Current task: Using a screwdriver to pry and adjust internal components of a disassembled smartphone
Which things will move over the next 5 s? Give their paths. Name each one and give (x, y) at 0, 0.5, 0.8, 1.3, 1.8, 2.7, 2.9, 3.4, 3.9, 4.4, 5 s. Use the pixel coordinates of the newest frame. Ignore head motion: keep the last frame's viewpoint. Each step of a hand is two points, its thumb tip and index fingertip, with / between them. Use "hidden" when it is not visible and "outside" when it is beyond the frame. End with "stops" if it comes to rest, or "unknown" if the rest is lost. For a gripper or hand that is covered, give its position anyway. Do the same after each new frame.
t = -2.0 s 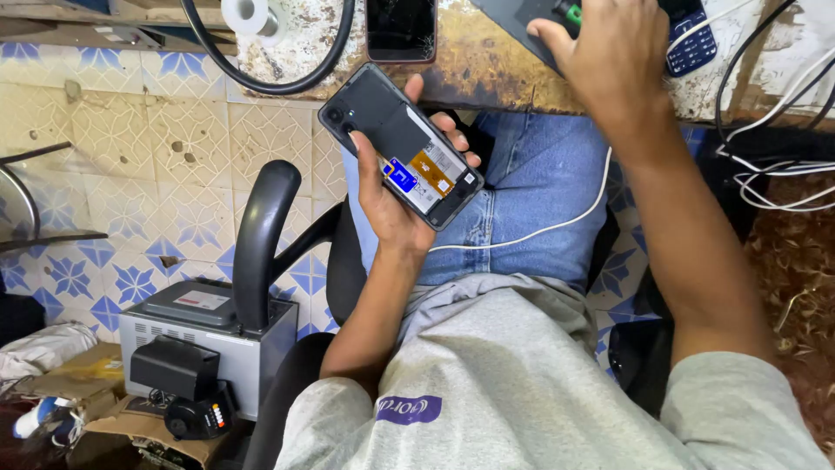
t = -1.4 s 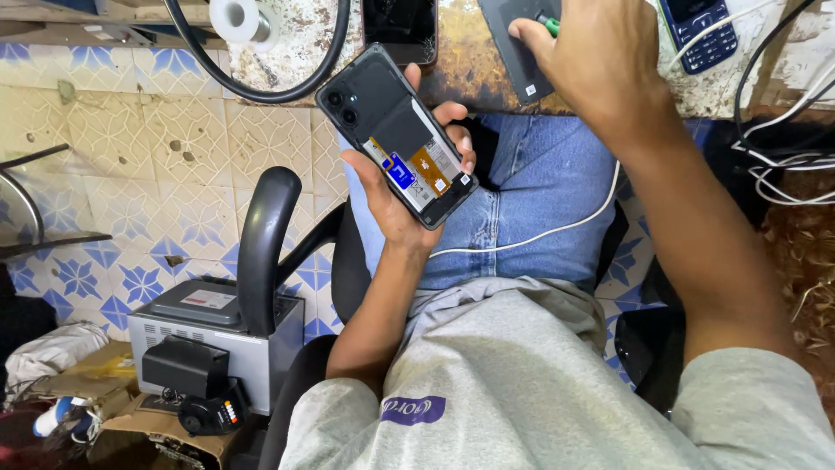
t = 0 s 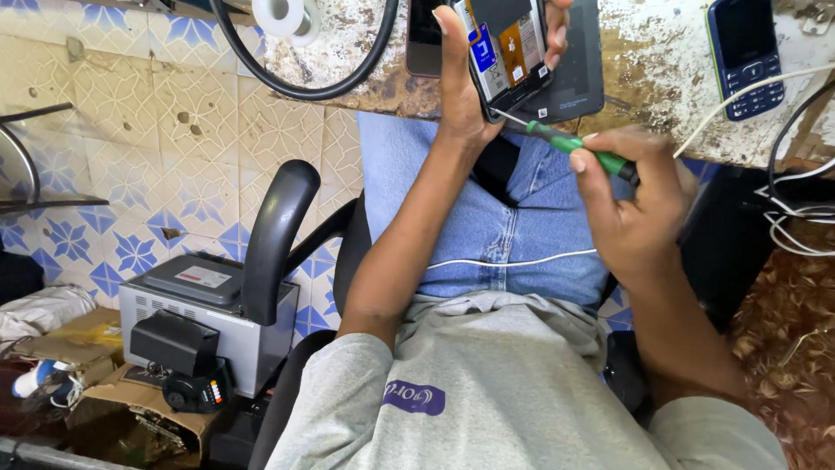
opened smartphone with exposed battery: (500, 46) (513, 51) (512, 50) (520, 71) (504, 50) (487, 48) (483, 18) outside outside (466, 26) (500, 49)
green-handled screwdriver: (571, 144) (585, 155) (552, 142) (568, 152) (564, 166) (524, 143) (548, 127) (569, 113) (557, 106) (636, 94) (651, 59)
left hand: (438, 16)/(565, 1) (464, 44)/(570, 16) (455, 36)/(560, 43) (467, 42)/(557, 50) (447, 25)/(561, 19) (427, 18)/(545, 13) (440, 21)/outside outside outside outside (497, 12)/(567, 12)
right hand: (580, 150)/(595, 145) (584, 174)/(589, 147) (572, 155)/(570, 148) (562, 147)/(585, 130) (578, 171)/(572, 152) (534, 109)/(555, 113) (572, 107)/(565, 83) (578, 88)/(596, 81) (566, 103)/(572, 65) (675, 98)/(690, 62) (679, 59)/(678, 39)

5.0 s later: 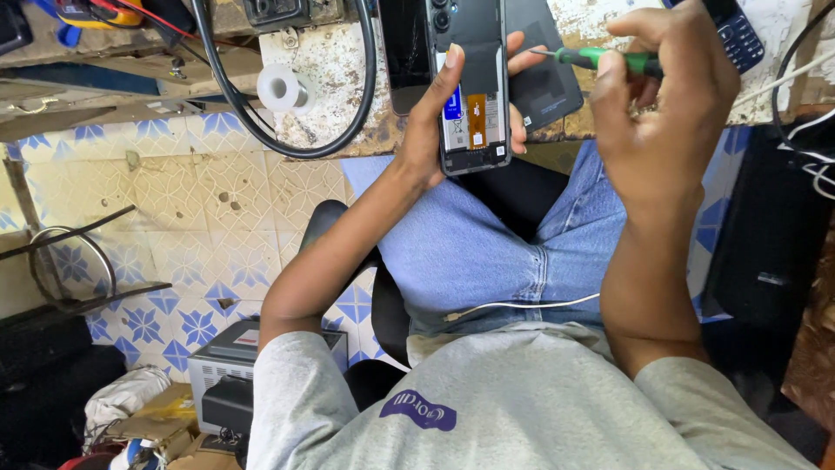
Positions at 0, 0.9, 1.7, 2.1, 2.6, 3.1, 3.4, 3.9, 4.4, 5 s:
opened smartphone with exposed battery: (468, 81) (417, 70) (420, 78) (424, 75) (419, 72) (420, 71) (422, 70) (421, 70) (419, 67) (443, 73)
green-handled screwdriver: (595, 59) (513, 129) (483, 141) (491, 137) (479, 138) (501, 132) (499, 133) (499, 135) (497, 130) (610, 72)
left hand: (455, 53)/(523, 36) (354, 54)/(487, 35) (373, 50)/(469, 52) (372, 48)/(472, 49) (370, 47)/(468, 51) (374, 43)/(468, 48) (373, 42)/(467, 47) (370, 43)/(467, 44) (368, 41)/(468, 43) (428, 49)/(492, 17)
right hand: (620, 53)/(614, 36) (532, 114)/(530, 102) (492, 152)/(496, 142) (503, 145)/(507, 135) (502, 154)/(488, 143) (503, 148)/(506, 125) (496, 151)/(510, 128) (520, 136)/(506, 115) (508, 135)/(512, 120) (632, 83)/(658, 41)

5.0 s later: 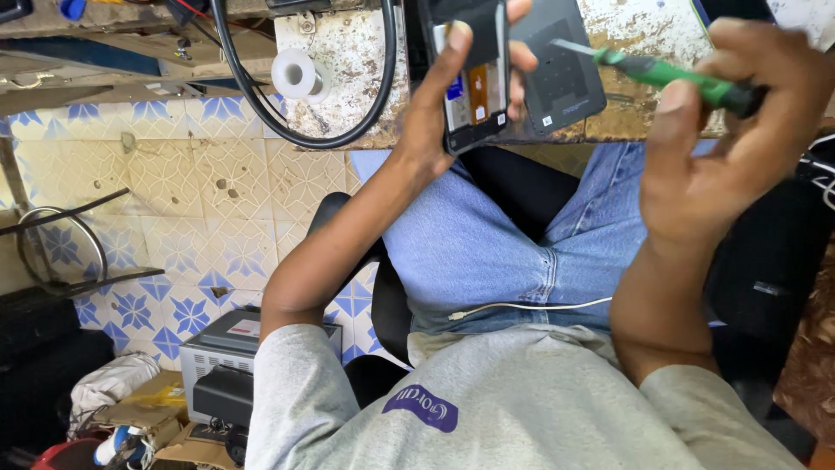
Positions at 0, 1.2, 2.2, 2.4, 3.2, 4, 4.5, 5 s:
opened smartphone with exposed battery: (470, 65) (467, 73) (451, 67) (452, 67) (453, 69) (452, 69) (452, 69) (463, 74)
green-handled screwdriver: (655, 72) (585, 129) (527, 136) (519, 133) (540, 132) (539, 126) (550, 122) (645, 78)
left hand: (459, 39)/(522, 9) (423, 28)/(517, 14) (408, 27)/(508, 16) (410, 26)/(513, 13) (410, 32)/(507, 21) (410, 29)/(509, 26) (409, 29)/(509, 30) (435, 34)/(521, 26)
right hand: (678, 84)/(708, 41) (613, 116)/(617, 98) (529, 159)/(533, 139) (531, 155)/(533, 140) (539, 146)/(547, 129) (547, 135)/(551, 113) (572, 131)/(565, 101) (673, 93)/(674, 70)

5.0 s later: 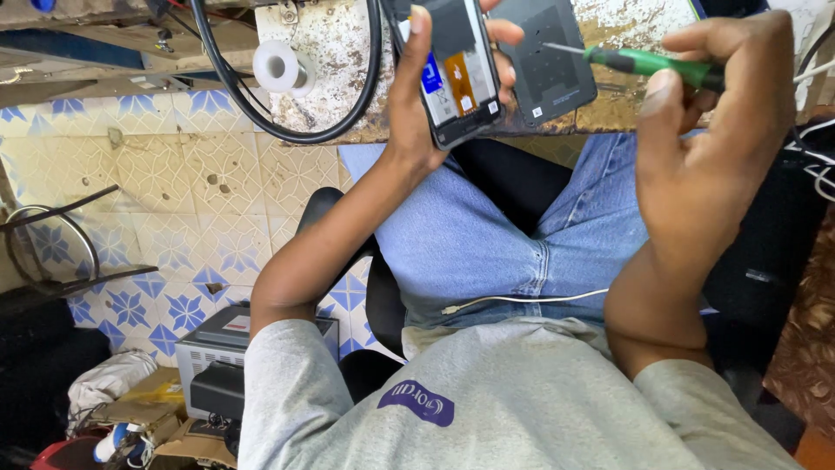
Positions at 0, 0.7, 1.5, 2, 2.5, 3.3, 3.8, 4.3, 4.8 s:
opened smartphone with exposed battery: (450, 61) (487, 80) (451, 77) (449, 75) (443, 70) (443, 70) stops
green-handled screwdriver: (637, 63) (629, 63) (521, 149) (520, 145) (503, 165) (503, 154) (508, 153) (507, 151) (524, 151)
left hand: (420, 19)/(510, 10) (478, 42)/(542, 28) (419, 32)/(514, 34) (421, 34)/(509, 32) (414, 29)/(494, 26) (415, 26)/(490, 29) (419, 27)/(497, 30) (419, 26)/(498, 28) (425, 26)/(503, 35)
right hand: (666, 78)/(667, 55) (658, 79)/(654, 62) (543, 138)/(537, 143) (546, 137)/(541, 139) (493, 192)/(498, 155) (506, 183)/(513, 138) (522, 162)/(523, 133) (530, 156)/(524, 145) (539, 146)/(540, 144)

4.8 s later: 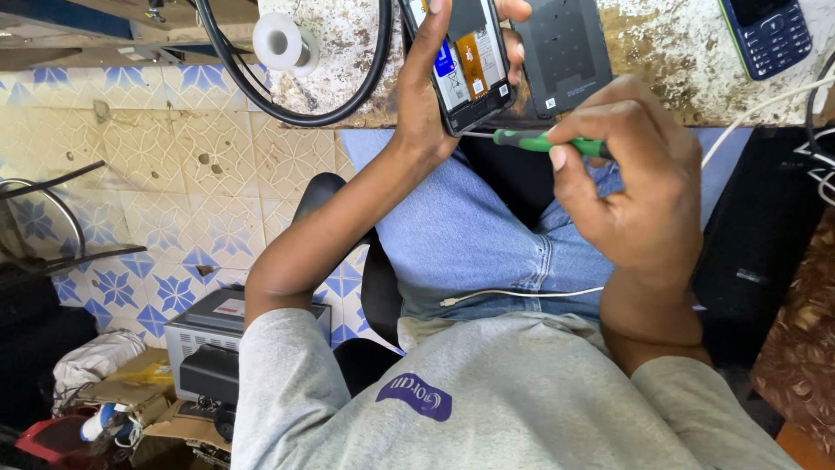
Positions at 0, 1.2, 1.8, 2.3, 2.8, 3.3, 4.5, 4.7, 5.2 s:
opened smartphone with exposed battery: (463, 55) (459, 60) (464, 67) (464, 68) (462, 69) (454, 59) (433, 47) (438, 47) (448, 48)
green-handled screwdriver: (541, 141) (540, 136) (502, 141) (510, 134) (594, 46) (622, 119) (533, 124) (530, 132) (538, 129)
left hand: (441, 2)/(522, 16) (432, 11)/(512, 14) (465, 44)/(526, 30) (454, 33)/(524, 26) (447, 26)/(523, 23) (403, 16)/(497, 16) (398, 10)/(481, 14) (401, 8)/(493, 7) (407, 6)/(503, 6)
right hand: (558, 137)/(559, 134) (506, 134)/(519, 135) (479, 152)/(484, 143) (493, 144)/(497, 137) (580, 45)/(583, 36) (674, 122)/(630, 75) (532, 128)/(544, 113) (534, 142)/(531, 117) (547, 140)/(550, 108)

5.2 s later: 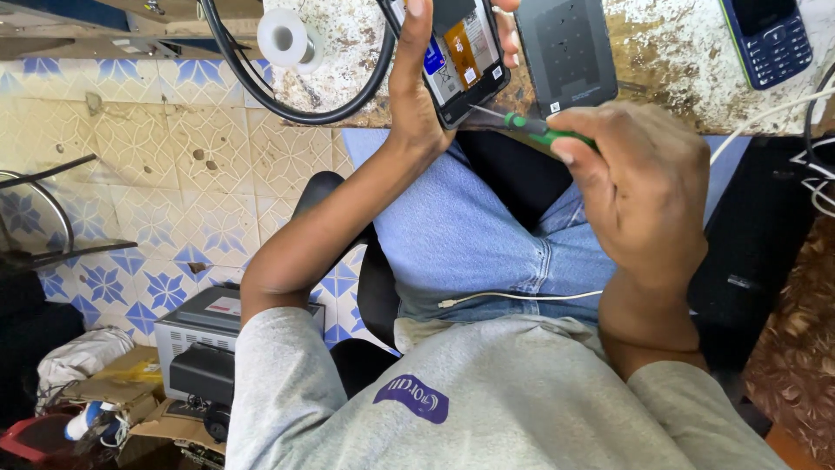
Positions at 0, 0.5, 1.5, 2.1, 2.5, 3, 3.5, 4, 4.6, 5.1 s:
opened smartphone with exposed battery: (455, 48) (460, 51) (460, 54) (514, 78) (505, 78) (488, 73) (476, 67) (466, 61) stops
green-handled screwdriver: (545, 132) (534, 121) (564, 120) (647, 48) (659, 64) (610, 138) (597, 130) (579, 126) (554, 134) (563, 130)
left hand: (417, 5)/(512, 8) (424, 5)/(516, 13) (426, 8)/(515, 16) (518, 39)/(582, 58) (507, 33)/(566, 21) (465, 13)/(568, 24) (445, 11)/(549, 19) (435, 12)/(502, 34) (434, 9)/(501, 49) (432, 11)/(497, 34)
right hand: (554, 143)/(558, 112) (553, 154)/(559, 118) (590, 117)/(587, 114) (686, 54)/(677, 51) (702, 68)/(694, 61) (650, 114)/(646, 108) (636, 109)/(627, 104) (608, 98)/(606, 95) (564, 149)/(569, 121) (571, 146)/(577, 109)

